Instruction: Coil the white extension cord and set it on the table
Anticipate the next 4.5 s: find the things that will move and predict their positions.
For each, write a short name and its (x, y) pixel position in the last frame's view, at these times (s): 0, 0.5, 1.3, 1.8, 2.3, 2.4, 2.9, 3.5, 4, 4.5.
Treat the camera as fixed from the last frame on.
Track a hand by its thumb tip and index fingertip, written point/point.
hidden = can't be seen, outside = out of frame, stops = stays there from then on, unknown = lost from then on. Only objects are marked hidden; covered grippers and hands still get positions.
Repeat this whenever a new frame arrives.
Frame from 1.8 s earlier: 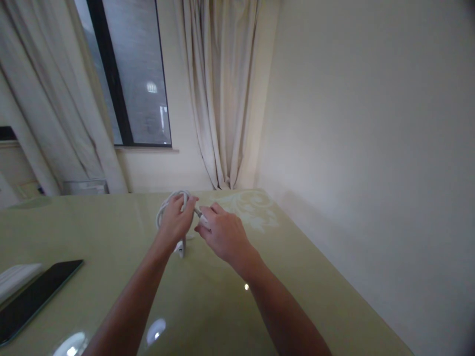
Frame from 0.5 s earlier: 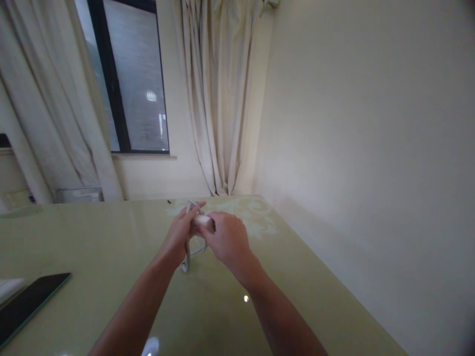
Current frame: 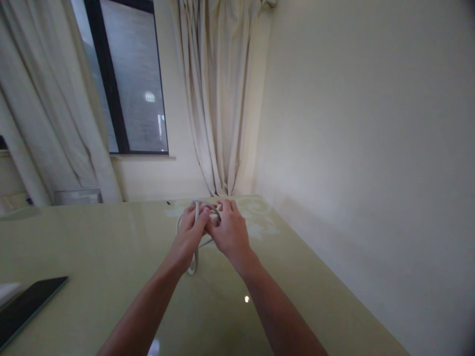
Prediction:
white extension cord: (200, 220) (200, 220) (205, 233) (219, 217) (220, 231) (227, 224) (224, 233) (229, 211) (226, 218) (208, 216)
left hand: (212, 207)/(214, 210) (213, 215)/(209, 206) (207, 220)/(203, 211) (186, 196)/(186, 202) (179, 198)/(176, 204) (177, 200)/(175, 206) (178, 200)/(181, 206) (174, 204)/(181, 202) (177, 210)/(184, 205) (153, 207)/(158, 201)
right hand: (206, 214)/(214, 207) (197, 232)/(205, 208) (207, 204)/(195, 222) (239, 198)/(221, 203) (268, 238)/(224, 223) (274, 221)/(231, 206) (300, 182)/(300, 183) (265, 195)/(274, 158) (246, 210)/(244, 170) (233, 214)/(230, 182)

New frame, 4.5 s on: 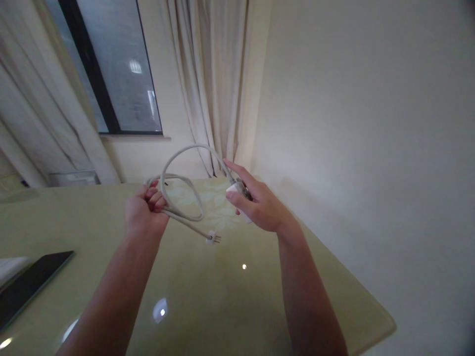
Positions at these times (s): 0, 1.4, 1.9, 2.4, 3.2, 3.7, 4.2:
white extension cord: (204, 195) (203, 198) (197, 201) (223, 210) (204, 193) (203, 196) (228, 215)
left hand: (148, 187)/(152, 181) (156, 178)/(161, 174) (158, 171)/(164, 168) (202, 191)/(210, 200) (184, 184)/(183, 193) (186, 183)/(188, 187) (200, 193)/(198, 189)
right hand: (229, 192)/(225, 160) (217, 221)/(213, 160) (225, 249)/(200, 201) (220, 173)/(231, 162) (179, 205)/(190, 181) (231, 164)/(220, 183) (276, 159)/(267, 163)

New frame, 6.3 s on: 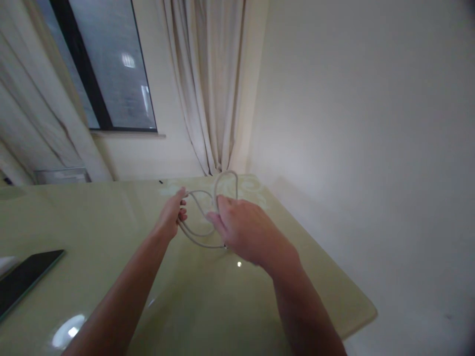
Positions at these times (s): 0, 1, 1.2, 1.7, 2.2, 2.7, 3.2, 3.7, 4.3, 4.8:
white extension cord: (209, 210) (227, 204) (230, 200) (217, 195) (214, 195) (238, 201) (230, 194) (225, 209) (218, 219) (212, 220)
right hand: (210, 216)/(217, 214) (255, 171)/(246, 162) (267, 169)/(262, 162) (253, 179)/(247, 175) (268, 185)/(260, 181) (320, 193)/(315, 192) (278, 168)/(270, 161) (226, 184)/(223, 179) (218, 189)/(213, 188) (217, 192)/(211, 193)

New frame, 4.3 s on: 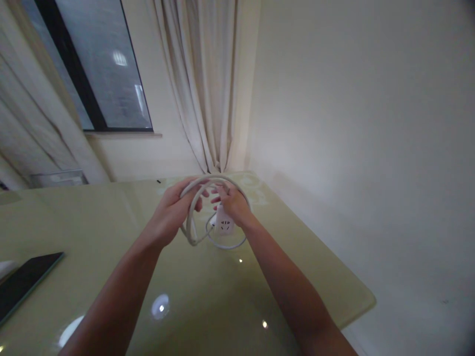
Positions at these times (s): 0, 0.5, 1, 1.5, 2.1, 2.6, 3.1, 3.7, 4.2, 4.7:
white extension cord: (217, 216) (211, 217) (215, 218) (212, 214) (190, 220) (205, 204) (212, 208) (274, 150) (227, 198) (195, 234)
left hand: (204, 187)/(208, 186) (175, 184)/(182, 182) (193, 181)/(196, 184) (171, 182)/(178, 179) (128, 189)/(118, 188) (157, 164)/(174, 181) (198, 186)/(183, 166) (179, 192)/(180, 195) (178, 214)/(176, 220) (188, 228)/(190, 226)
right hand: (216, 186)/(212, 185) (215, 189)/(209, 190) (223, 197)/(221, 187) (227, 189)/(224, 184) (201, 227)/(195, 228) (217, 181)/(216, 182) (218, 176)/(215, 182) (401, 84)/(386, 102) unknown

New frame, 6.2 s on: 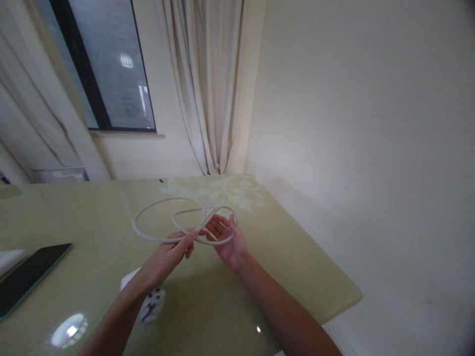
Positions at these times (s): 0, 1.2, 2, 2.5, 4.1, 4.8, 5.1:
white extension cord: (182, 232) (193, 235) (203, 255) (202, 254) (198, 231) (199, 245) (211, 227)
left hand: (196, 231)/(188, 248) (197, 229)/(193, 251) (215, 257)/(220, 258) (222, 252)/(228, 251) (222, 237)/(217, 253) (195, 251)/(201, 247) (204, 217)/(207, 223)
right hand: (229, 211)/(216, 218) (221, 222)/(219, 230) (221, 220)/(222, 229) (217, 222)/(217, 227) (225, 217)/(222, 223) (230, 213)/(230, 226) (227, 216)/(231, 224)

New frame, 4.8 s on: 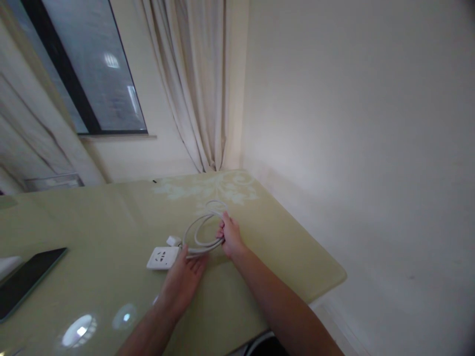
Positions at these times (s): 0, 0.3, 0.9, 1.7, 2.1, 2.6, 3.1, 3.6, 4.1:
white extension cord: (191, 240) (203, 222) (219, 208) (234, 194) (234, 194) (234, 194) (234, 194) (234, 194) (223, 209)
left hand: (190, 246)/(196, 241) (198, 214)/(201, 219) (223, 207)/(224, 216) (212, 219)/(211, 226) (211, 234)/(203, 245) (217, 238)/(208, 248) (216, 239)/(207, 250) (215, 239)/(208, 250) (209, 236)/(207, 244)

